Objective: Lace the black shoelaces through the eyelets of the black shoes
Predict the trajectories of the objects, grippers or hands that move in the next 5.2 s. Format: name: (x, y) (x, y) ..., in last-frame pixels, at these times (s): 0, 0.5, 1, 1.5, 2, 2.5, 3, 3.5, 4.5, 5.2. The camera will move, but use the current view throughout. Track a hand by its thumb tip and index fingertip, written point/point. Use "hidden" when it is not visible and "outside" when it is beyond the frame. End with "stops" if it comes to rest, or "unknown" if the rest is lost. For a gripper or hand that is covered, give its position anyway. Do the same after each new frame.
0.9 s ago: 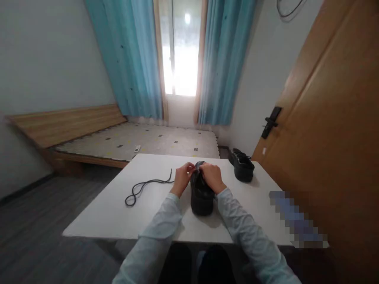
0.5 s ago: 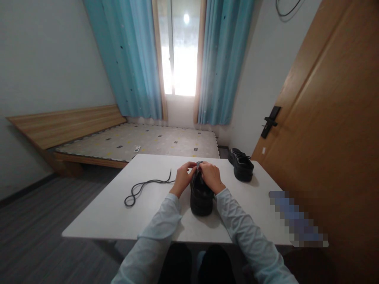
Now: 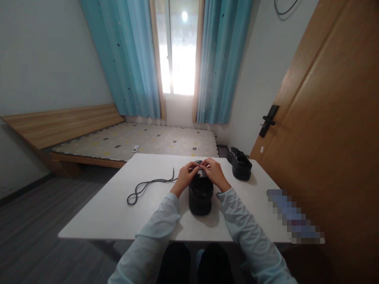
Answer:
black shoelace: (147, 185) (148, 184) (149, 184) (152, 183) (152, 183) (153, 182) (153, 182) (155, 182) (160, 185) (170, 179)
left hand: (199, 167)/(200, 167) (200, 166)/(203, 167) (206, 168)/(206, 168) (207, 168)/(207, 169) (207, 167)/(207, 168) (209, 168)/(211, 165) (208, 167)/(211, 166) (208, 166)/(209, 165) (189, 174)/(187, 176) (189, 160)/(190, 155)
right hand: (201, 166)/(201, 167) (210, 170)/(208, 169) (213, 170)/(213, 169) (214, 169)/(213, 169) (212, 167)/(214, 170) (209, 168)/(212, 170) (209, 168)/(210, 172) (212, 169)/(215, 171) (221, 164)/(221, 164) (223, 153)/(225, 156)

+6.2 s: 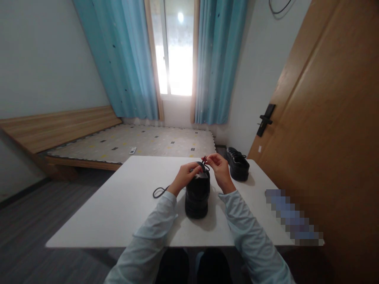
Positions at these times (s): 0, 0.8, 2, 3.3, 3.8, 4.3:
black shoelace: (172, 183) (172, 184) (173, 184) (194, 166) (198, 157) (199, 147)
left hand: (201, 167)/(202, 173) (202, 166)/(203, 166) (202, 162)/(200, 164) (204, 164)/(201, 165) (205, 144)/(205, 145) (205, 124)/(206, 126)
right hand: (207, 158)/(208, 160) (203, 161)/(204, 162) (199, 172)/(198, 164) (200, 178)/(200, 168) stops

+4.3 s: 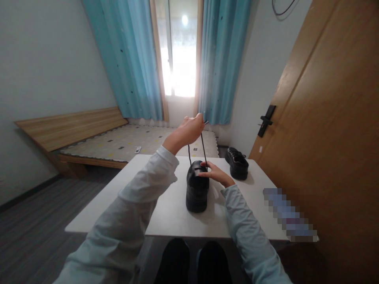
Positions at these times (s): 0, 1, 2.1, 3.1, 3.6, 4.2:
black shoelace: (197, 145) (202, 132) hidden (180, 175) stops
left hand: (202, 125)/(203, 126) (204, 96)/(206, 103) unknown
right hand: (199, 175)/(200, 165) (199, 175)/(200, 164) (200, 175)/(202, 161) (195, 172)/(195, 171) (195, 173)/(193, 170) (195, 169)/(191, 170)

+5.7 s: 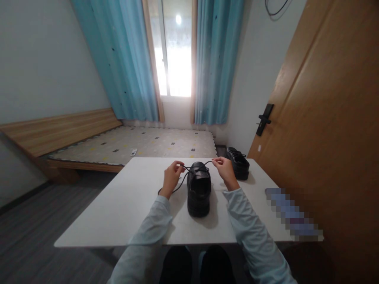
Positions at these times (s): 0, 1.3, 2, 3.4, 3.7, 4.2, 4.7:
black shoelace: (190, 170) (202, 168) (208, 166) (210, 169) (210, 169) (202, 171) (201, 170)
left hand: (183, 167)/(184, 165) (191, 169)/(192, 170) (201, 179)/(203, 171) (205, 180)/(210, 177) (205, 181)/(207, 181) stops
right hand: (212, 161)/(212, 162) (231, 150)/(233, 153) (245, 146)/(245, 150) (227, 152)/(227, 151) (224, 156)/(223, 155) (212, 169)/(208, 171) (209, 171)/(205, 172)

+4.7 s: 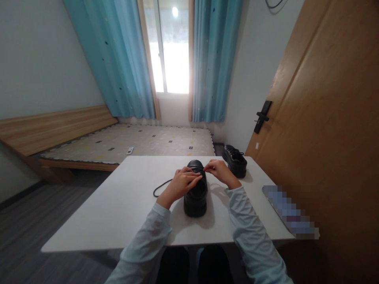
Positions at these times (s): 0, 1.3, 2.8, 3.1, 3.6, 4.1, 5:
black shoelace: (198, 170) (198, 170) (194, 169) (187, 171) (182, 172) (181, 173) (180, 178)
left hand: (199, 180)/(203, 178) (198, 181)/(203, 179) (193, 161)/(193, 164) (186, 155)/(187, 159) (174, 152)/(175, 157) (174, 151)/(173, 157) (187, 174)/(187, 175)
right hand: (206, 170)/(202, 171) (207, 172)/(203, 173) (207, 169)/(208, 170) (208, 170)/(207, 168) (196, 170)/(193, 170) (190, 176)/(192, 175) (194, 179)/(195, 177)

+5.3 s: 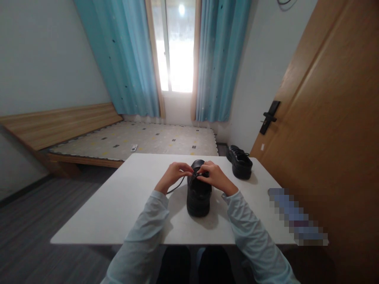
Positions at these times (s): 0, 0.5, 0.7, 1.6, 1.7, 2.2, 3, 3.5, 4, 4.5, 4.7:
black shoelace: (184, 177) (184, 177) (185, 176) (191, 172) (191, 172) (197, 170) (197, 169) (195, 176) stops
left hand: (194, 175)/(193, 173) (195, 175)/(193, 171) (195, 174)/(193, 171) (197, 172)/(195, 169) (196, 169)/(194, 169) (194, 168)/(192, 168) (191, 168)/(190, 170) (188, 175)/(187, 173) (183, 177)/(185, 175) (181, 170)/(183, 169) (181, 166)/(180, 166)
right hand: (198, 177)/(199, 176) (199, 175)/(199, 175) (198, 175)/(196, 175) (196, 174)/(195, 175) (197, 174)/(196, 175) (203, 168)/(205, 170) (214, 165)/(217, 170) (214, 186)/(219, 186) (210, 189)/(210, 185) (210, 164)/(209, 165) (211, 164)/(210, 164)

